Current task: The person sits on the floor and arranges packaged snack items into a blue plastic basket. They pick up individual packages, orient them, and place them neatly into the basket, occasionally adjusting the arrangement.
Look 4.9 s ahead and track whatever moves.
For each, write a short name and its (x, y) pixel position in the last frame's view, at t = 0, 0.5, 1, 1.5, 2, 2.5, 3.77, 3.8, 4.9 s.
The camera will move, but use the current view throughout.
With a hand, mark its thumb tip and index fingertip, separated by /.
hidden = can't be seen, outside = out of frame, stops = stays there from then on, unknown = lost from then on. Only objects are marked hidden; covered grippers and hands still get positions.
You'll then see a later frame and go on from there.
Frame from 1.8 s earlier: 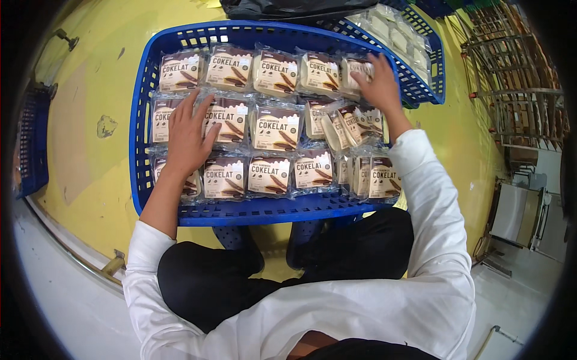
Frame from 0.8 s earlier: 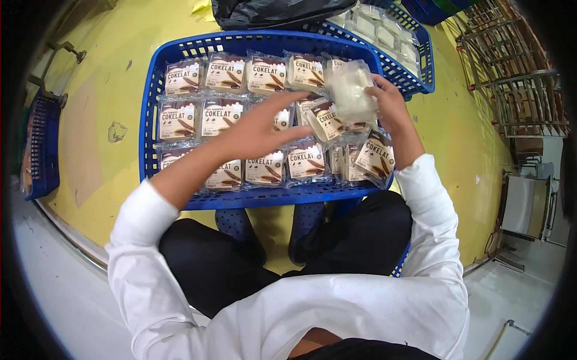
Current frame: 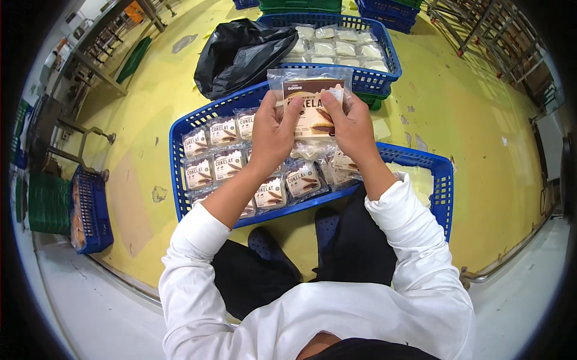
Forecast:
clear-wrapped sandwich bread pack: (310, 108) (311, 107) (294, 128) (265, 128) (259, 128) (261, 128) (277, 134) (278, 134) (281, 156)
Cokelat sticker label: (312, 108) (315, 109) (298, 132) (267, 130) (261, 130) (258, 129) (275, 138) (276, 139) (277, 162)
left hand: (299, 100)/(297, 99) (303, 102)/(300, 98) (255, 109)/(279, 112) (222, 122)/(245, 117) (212, 119)/(237, 113) (209, 117)/(234, 111) (236, 125)/(243, 129) (236, 125)/(243, 130) (264, 136)/(266, 143)
right hand: (323, 94)/(316, 95) (329, 94)/(320, 96) (322, 99)/(312, 107) (309, 127)/(306, 116) (310, 141)/(302, 115) (312, 143)/(304, 114) (287, 122)/(285, 103) (288, 122)/(285, 104) (278, 145)/(279, 140)

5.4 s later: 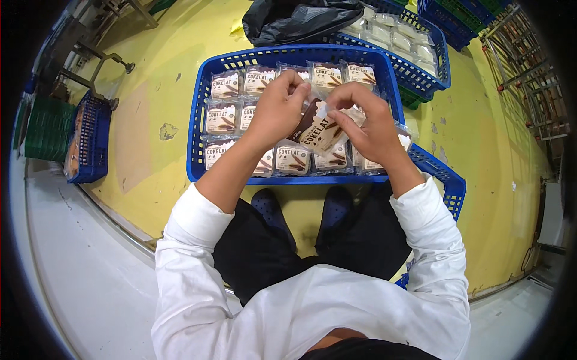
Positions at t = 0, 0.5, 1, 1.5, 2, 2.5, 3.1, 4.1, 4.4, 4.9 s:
clear-wrapped sandwich bread pack: (323, 122) (324, 128) (314, 115) (260, 80) (296, 93) (482, 196) (418, 245) hidden hidden hidden
Cokelat sticker label: (320, 126) (322, 134) (310, 130) (308, 211) (403, 46) (468, 178) (478, 246) (441, 56) (440, 52) (470, 23)
clear-wrapped sandwich bread pack: hidden hidden hidden hidden hidden hidden hidden (420, 57) (421, 56) (421, 35)
left hand: (307, 85)/(305, 94) (312, 90)/(309, 99) (312, 81)/(306, 82) (275, 59)/(270, 62) (277, 46)/(286, 52) (295, 68)/(304, 68) (313, 83)/(314, 81) (267, 145)/(268, 119) (258, 147)/(257, 121) (290, 138)/(284, 102)
right hand: (332, 116)/(331, 104) (331, 124)/(332, 117) (337, 123)/(337, 116) (338, 202)/(335, 196) (380, 103)/(410, 67) (493, 204)/(518, 205) (464, 251)/(474, 257) (418, 71)/(430, 53) (429, 69)/(435, 49) (435, 48)/(461, 29)

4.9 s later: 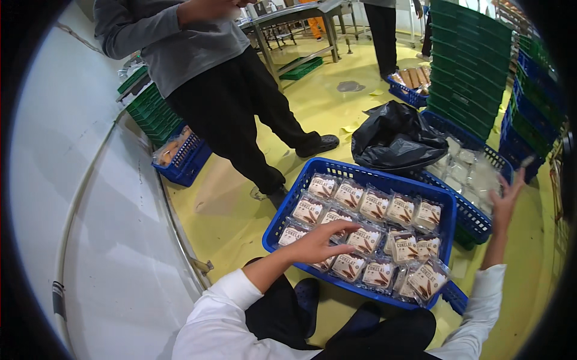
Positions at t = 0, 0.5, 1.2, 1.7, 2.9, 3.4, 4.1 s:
Cokelat sticker label: (527, 162) (401, 163) (382, 168) (414, 166) (361, 253) (352, 249) (394, 237)
clear-wrapped sandwich bread pack: (485, 180) (351, 245) (358, 252) (362, 252) (354, 252) (350, 250) (393, 236)
left hand: (351, 250)/(358, 222) (352, 246)/(342, 225) (349, 245)/(351, 227) (353, 263)/(348, 234) (326, 236)/(353, 231) (347, 256)/(339, 235) (372, 228)/(376, 216)
right hand: (492, 193)/(519, 170) (350, 253)/(393, 200) (364, 224)/(400, 182) (414, 209)/(441, 185) (378, 246)/(386, 227) (365, 250)/(378, 224) (400, 244)/(416, 222)

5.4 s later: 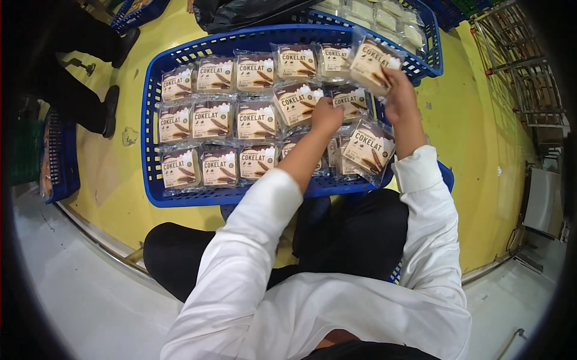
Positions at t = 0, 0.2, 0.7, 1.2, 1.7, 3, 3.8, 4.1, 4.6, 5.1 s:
Cokelat sticker label: (375, 66) (354, 76) (359, 78) (335, 104) (346, 103) (346, 103) (346, 103) (346, 103) (347, 100) (356, 93)
clear-wrapped sandwich bread pack: (375, 66) (354, 78) (359, 79) (335, 104) (345, 102) (345, 102) (345, 102) (345, 102) (344, 100) (355, 93)
Cokelat-labelled sandwich pack: (369, 148) (369, 148) (369, 148) (369, 148) (363, 156) (354, 150) stops
left hand: (343, 107)/(330, 99) (350, 99)/(334, 88) (334, 103)/(325, 97) (307, 120)/(293, 84) (307, 112)/(298, 87) (213, 169)/(204, 153) (223, 174)/(233, 157) (256, 180)/(278, 166) (289, 169)/(310, 155) (293, 166)/(305, 156)
right hand: (384, 68)/(380, 65) (366, 75)/(362, 72) (368, 79)/(369, 73) (344, 113)/(333, 85) (359, 150)/(367, 111) (362, 140)/(355, 114) (290, 126)/(285, 111) (341, 137)/(331, 123) (345, 108)/(341, 96) (408, 71)/(409, 74)

